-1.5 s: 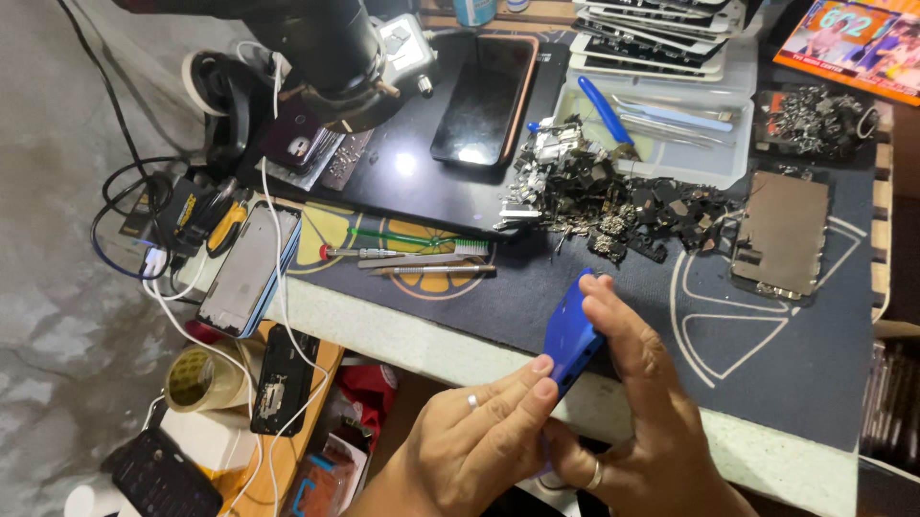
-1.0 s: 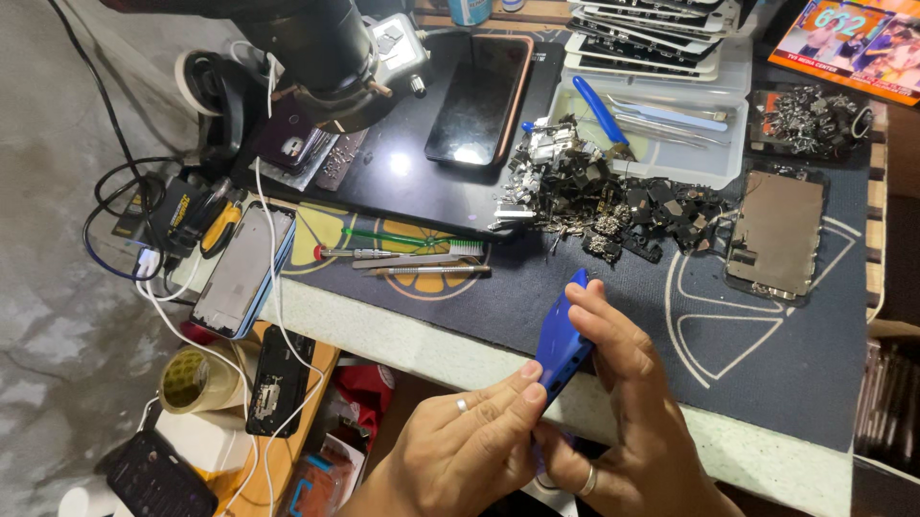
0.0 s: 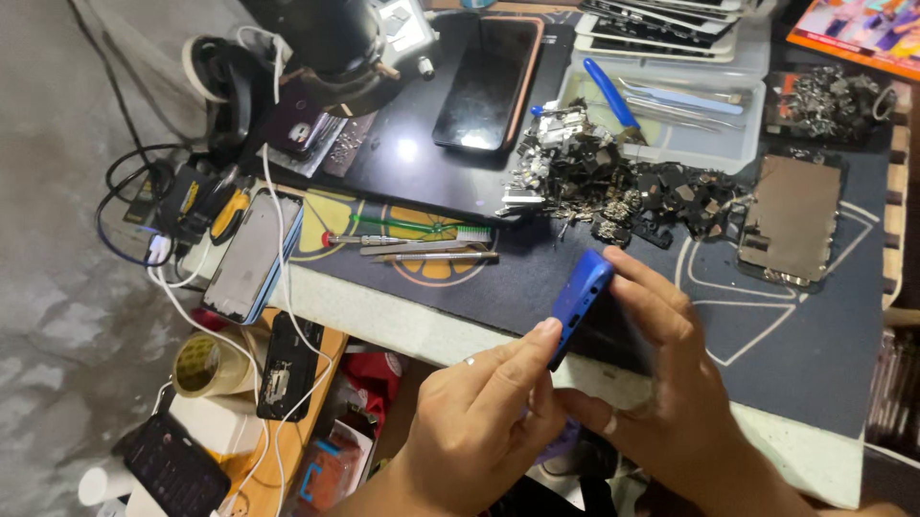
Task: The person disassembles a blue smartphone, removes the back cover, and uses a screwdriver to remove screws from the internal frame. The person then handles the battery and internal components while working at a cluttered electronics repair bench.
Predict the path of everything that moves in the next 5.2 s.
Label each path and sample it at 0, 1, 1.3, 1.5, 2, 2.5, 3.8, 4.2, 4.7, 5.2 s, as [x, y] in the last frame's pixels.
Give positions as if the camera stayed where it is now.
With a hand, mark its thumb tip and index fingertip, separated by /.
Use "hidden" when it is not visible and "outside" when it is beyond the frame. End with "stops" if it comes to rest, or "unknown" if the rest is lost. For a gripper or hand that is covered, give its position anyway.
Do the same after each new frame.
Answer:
smartphone body with black battery: [575, 316] [576, 326] [570, 323] [569, 319] [564, 303] [647, 256] [628, 264] [597, 287] [599, 298] [602, 299]
blue phone back cover: [571, 309] [575, 317] [570, 316] [567, 313] [563, 273] [646, 249] [627, 258] [594, 254] [600, 258] [601, 260]
left hand: [544, 373]/[550, 324] [552, 389]/[553, 330] [539, 376]/[542, 322] [529, 366]/[529, 307] [485, 318]/[502, 272] [546, 316]/[559, 287] [554, 317]/[566, 286] [549, 292]/[556, 254] [551, 303]/[568, 271] [557, 308]/[572, 276]
right hand: [559, 393]/[625, 277] [544, 391]/[604, 313] [531, 377]/[566, 322] [526, 380]/[547, 328] [611, 319]/[667, 251] [668, 272]/[726, 201] [576, 309]/[666, 218] [554, 327]/[619, 230] [548, 326]/[607, 244] [562, 332]/[612, 251]

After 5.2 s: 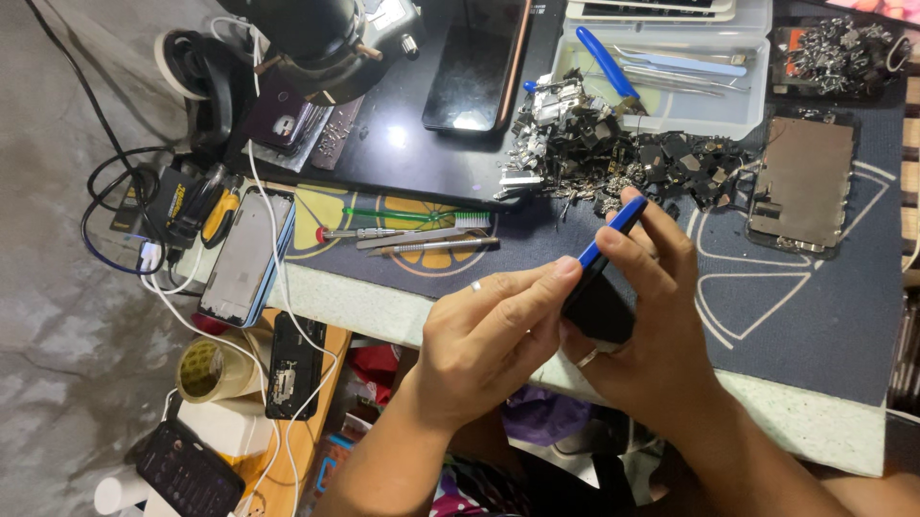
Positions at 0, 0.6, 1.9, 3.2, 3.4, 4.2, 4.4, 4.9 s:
smartphone body with black battery: [602, 284] [604, 284] [588, 233] [609, 236] [611, 236] [616, 236] [617, 239] [662, 228]
blue phone back cover: [599, 243] [601, 242] [582, 228] [517, 213] [521, 215] [517, 217] [505, 214] [412, 185]
left hand: [555, 297]/[567, 264] [561, 299]/[575, 263] [555, 310]/[557, 253] [469, 271]/[521, 240] [468, 266]/[525, 241] [461, 263]/[510, 248] [477, 269]/[506, 253] [424, 219]/[372, 176]
right hand: [564, 318]/[610, 233] [560, 318]/[610, 232] [575, 294]/[598, 210] [636, 262]/[607, 221] [626, 263]/[605, 227] [634, 251]/[615, 226] [635, 247]/[618, 225] [705, 225]/[678, 216]

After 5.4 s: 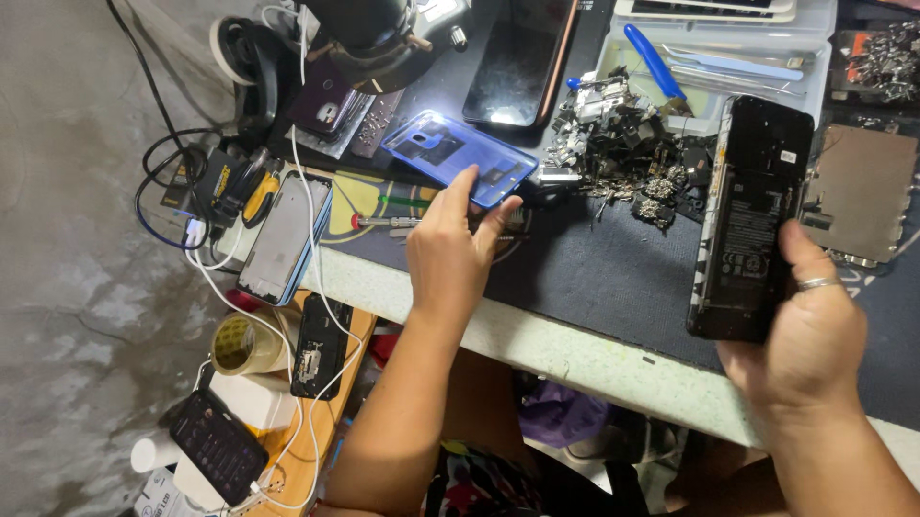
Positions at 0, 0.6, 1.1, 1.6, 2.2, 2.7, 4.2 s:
smartphone body with black battery: [749, 220] [720, 229] [712, 236] [685, 219] [637, 344] [633, 315] [654, 333]
left hand: [515, 202]/[468, 165] [522, 202]/[479, 172] [533, 193]/[486, 161] [600, 305]/[595, 251] [488, 273]/[494, 271] [512, 279]/[518, 271] [540, 289]/[540, 274]
right hand: [796, 222]/[751, 210] [771, 235]/[717, 221] [763, 238]/[710, 227] [668, 279]/[649, 262] [650, 334]/[665, 312] [662, 379]/[655, 288] [666, 384]/[659, 316]

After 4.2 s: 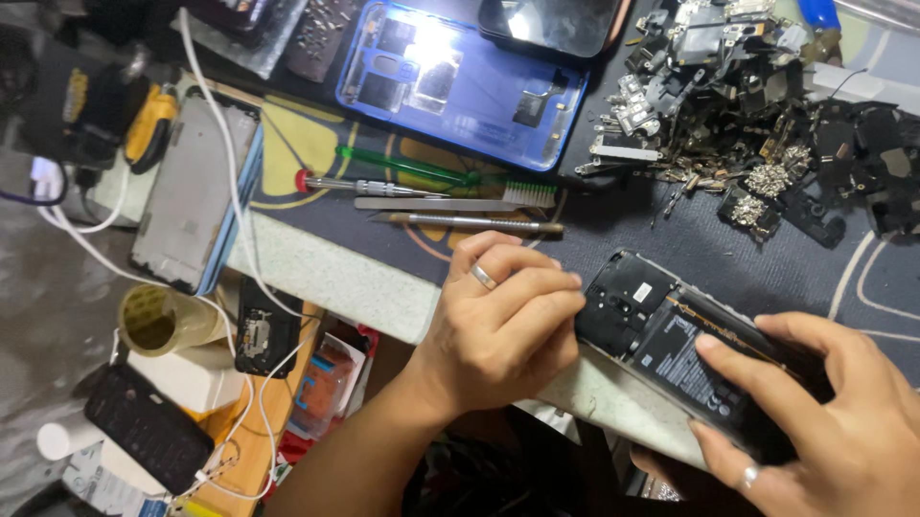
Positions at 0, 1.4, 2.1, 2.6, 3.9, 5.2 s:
smartphone body with black battery: [697, 356] [681, 336] stops
red-capped precision screwdriver: [365, 187] [367, 201] [422, 191] [441, 236] [586, 178] [647, 229]
left hand: [566, 313]/[571, 301] [347, 213]/[357, 185] [430, 198]/[423, 190] [429, 235]/[420, 225] [590, 173]/[554, 98] [646, 251]/[702, 221]
right hand: [702, 421]/[714, 344] [614, 382]/[609, 311] [616, 376]/[618, 310] [616, 373]/[620, 309] [630, 392]/[632, 288] [639, 389]/[634, 296]

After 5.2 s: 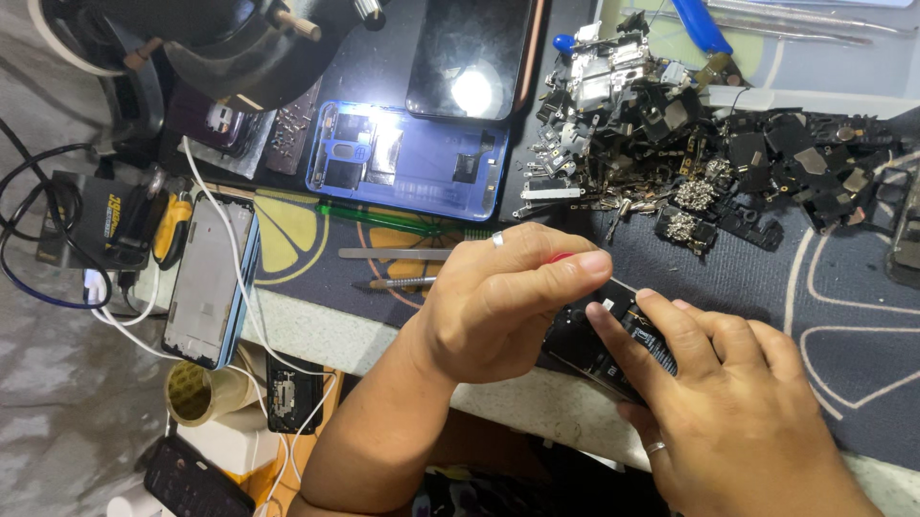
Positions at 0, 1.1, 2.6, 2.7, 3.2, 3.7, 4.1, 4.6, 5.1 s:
smartphone body with black battery: [644, 356] [644, 356] [644, 356] [644, 356] [644, 356] [644, 356] [644, 356] [644, 356] [660, 371]
red-capped precision screwdriver: [563, 264] [581, 248] [586, 284] [572, 287] [569, 276] [567, 267] [577, 265] [580, 264] [597, 277]
left hand: [580, 280]/[598, 256] [589, 266]/[614, 240] [613, 277]/[643, 264] [618, 275]/[634, 245] [594, 280]/[620, 271] [590, 267]/[615, 258] [597, 264]/[610, 248] [600, 259]/[624, 242] [608, 281]/[638, 261]
right hand: [628, 408]/[603, 317] [640, 398]/[610, 288] [622, 379]/[595, 284] [633, 385]/[593, 284] [625, 390]/[594, 295] [618, 391]/[590, 291] [632, 392]/[594, 291] [619, 375]/[607, 288] [623, 307]/[629, 280]

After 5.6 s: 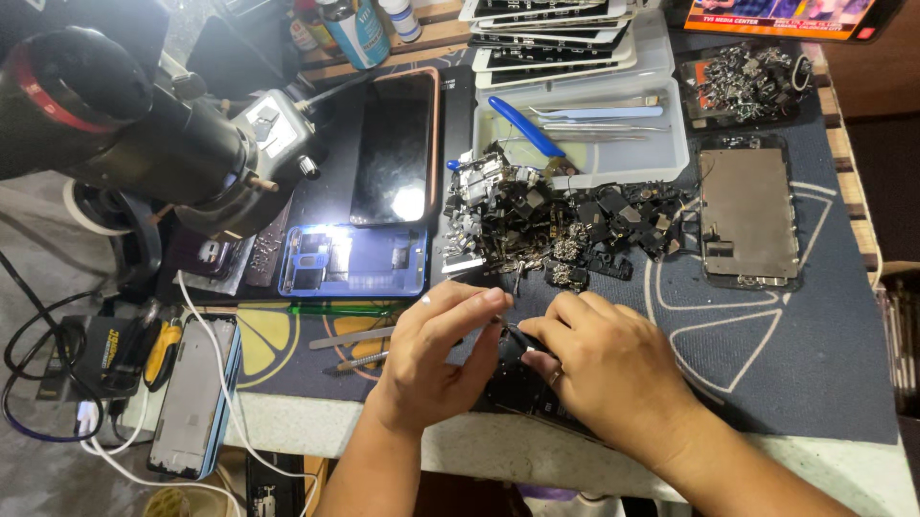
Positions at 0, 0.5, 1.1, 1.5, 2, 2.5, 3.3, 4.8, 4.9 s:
red-capped precision screwdriver: [492, 316] [488, 317] [475, 311] [464, 306] [473, 307] [518, 333] [528, 333] [536, 345] [529, 345]
left hand: [503, 323]/[497, 291] [495, 323]/[491, 289] [492, 323]/[458, 285] [475, 315]/[408, 269] [491, 311]/[423, 266] [526, 345]/[511, 316] [536, 346]/[539, 318] [512, 341]/[529, 330] [510, 341]/[522, 327]
right hand: [528, 360]/[524, 329] [532, 362]/[530, 332] [525, 355]/[528, 328] [529, 344]/[541, 334] [520, 353]/[541, 334] [595, 426]/[584, 351] [599, 436]/[572, 342] [576, 440]/[551, 346] [576, 433]/[549, 344]

